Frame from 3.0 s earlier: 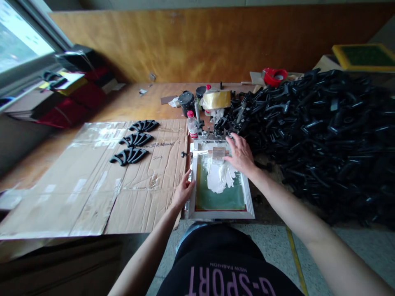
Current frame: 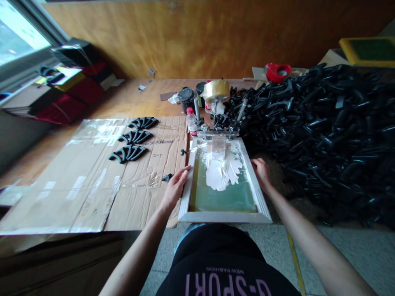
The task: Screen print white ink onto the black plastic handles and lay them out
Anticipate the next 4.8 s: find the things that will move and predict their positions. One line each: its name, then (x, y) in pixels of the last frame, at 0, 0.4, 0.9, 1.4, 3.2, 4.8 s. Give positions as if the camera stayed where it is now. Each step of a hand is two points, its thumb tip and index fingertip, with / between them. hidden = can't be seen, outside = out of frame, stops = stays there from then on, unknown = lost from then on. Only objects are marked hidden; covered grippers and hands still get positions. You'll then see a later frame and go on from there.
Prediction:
screen printing frame with yellow edge: (222, 179) (219, 178) (220, 179) (226, 166) (222, 180) (228, 147)
small squeegee block: (218, 147) (217, 168) (218, 193) (217, 124) stops
left hand: (188, 172)/(190, 168) (194, 179)/(192, 172) (194, 179)/(191, 173) (170, 152)/(185, 154) (183, 172)/(189, 170) (163, 141)/(182, 141)
right hand: (244, 163)/(244, 159) (220, 171)/(218, 171) (222, 189)/(217, 190) (250, 135)/(248, 137) unknown

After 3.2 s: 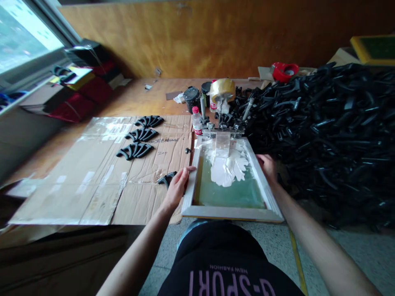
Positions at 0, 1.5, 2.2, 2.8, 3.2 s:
screen printing frame with yellow edge: (228, 177) (236, 144) (239, 130) (239, 130) (227, 176)
black plastic handle: hidden (227, 176) (153, 187) (160, 190) (160, 190)
left hand: (189, 169)/(195, 167) (172, 138)/(189, 138) (164, 184)/(166, 191) (171, 148)/(177, 153) (191, 172)/(194, 167)

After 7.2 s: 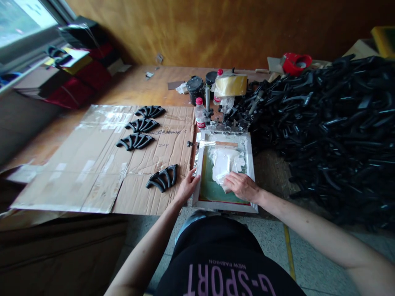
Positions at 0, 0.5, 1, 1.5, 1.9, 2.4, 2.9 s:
screen printing frame with yellow edge: (225, 171) (227, 170) (245, 142) (260, 115) stops
small squeegee block: (228, 185) (227, 174) (231, 114) stops
black plastic handle: (175, 173) (175, 173) (175, 173) (175, 173) (170, 171) (174, 165) (173, 164)
black plastic handle: hidden hidden (229, 173) (198, 178) (129, 200) (137, 197) (132, 199)
left hand: (200, 176)/(198, 169) (200, 176)/(197, 169) (178, 129)/(193, 131) (206, 180)/(212, 183) (149, 192)/(155, 197) (153, 190)/(161, 199) (156, 189)/(158, 199)
right hand: (229, 181)/(227, 185) (225, 177)/(220, 175) (256, 146)/(255, 148) (213, 177)/(215, 178) (172, 180)/(170, 178) (170, 178)/(172, 176) (171, 177)/(172, 175)

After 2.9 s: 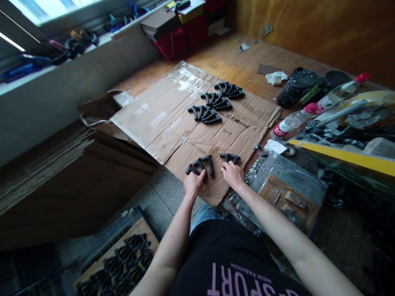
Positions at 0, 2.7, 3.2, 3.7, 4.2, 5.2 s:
screen printing frame with yellow edge: (349, 155) (349, 155) (349, 155) (349, 155) (349, 155) (322, 225)
black plastic handle: (231, 158) hidden hidden hidden (208, 138) (208, 138)
black plastic handle: (193, 173) hidden hidden hidden (185, 128) (185, 128)
left hand: (205, 170)/(199, 178) (237, 175)/(231, 164) unknown
right hand: (223, 169)/(223, 166) outside (346, 258)/(349, 247) outside (377, 278)/(377, 271) (373, 229)/(363, 215)

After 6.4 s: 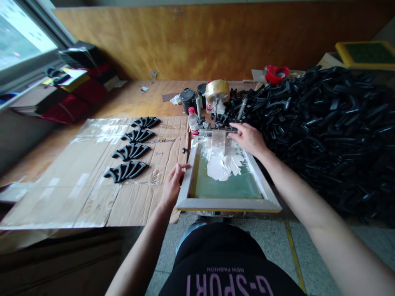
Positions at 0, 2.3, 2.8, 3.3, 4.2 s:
screen printing frame with yellow edge: (223, 171) (226, 159) (218, 176) (218, 173) (221, 175)
small squeegee block: (218, 141) (218, 141) (214, 151) (218, 163) (217, 149)
left hand: (181, 165)/(189, 165) (173, 151)/(187, 153) (194, 182)/(190, 173) (194, 182)/(193, 176) (190, 177)/(189, 171)

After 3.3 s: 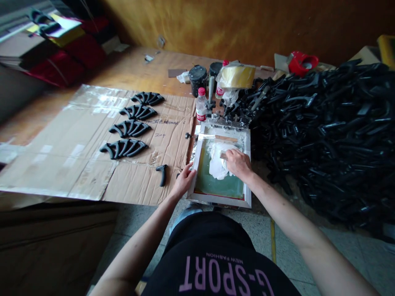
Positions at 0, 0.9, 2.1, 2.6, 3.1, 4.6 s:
screen printing frame with yellow edge: (221, 164) (226, 168) (254, 116) (254, 116) (232, 165) (252, 130)
small squeegee block: (226, 155) (227, 140) (236, 102) stops
black plastic handle: hidden hidden (280, 167) (227, 169) hidden (226, 167)
right hand: (229, 158)/(226, 159) (228, 146)/(226, 132) (285, 169)/(274, 166) (227, 171)/(228, 169) (256, 151)/(251, 148) (255, 143)/(255, 147)

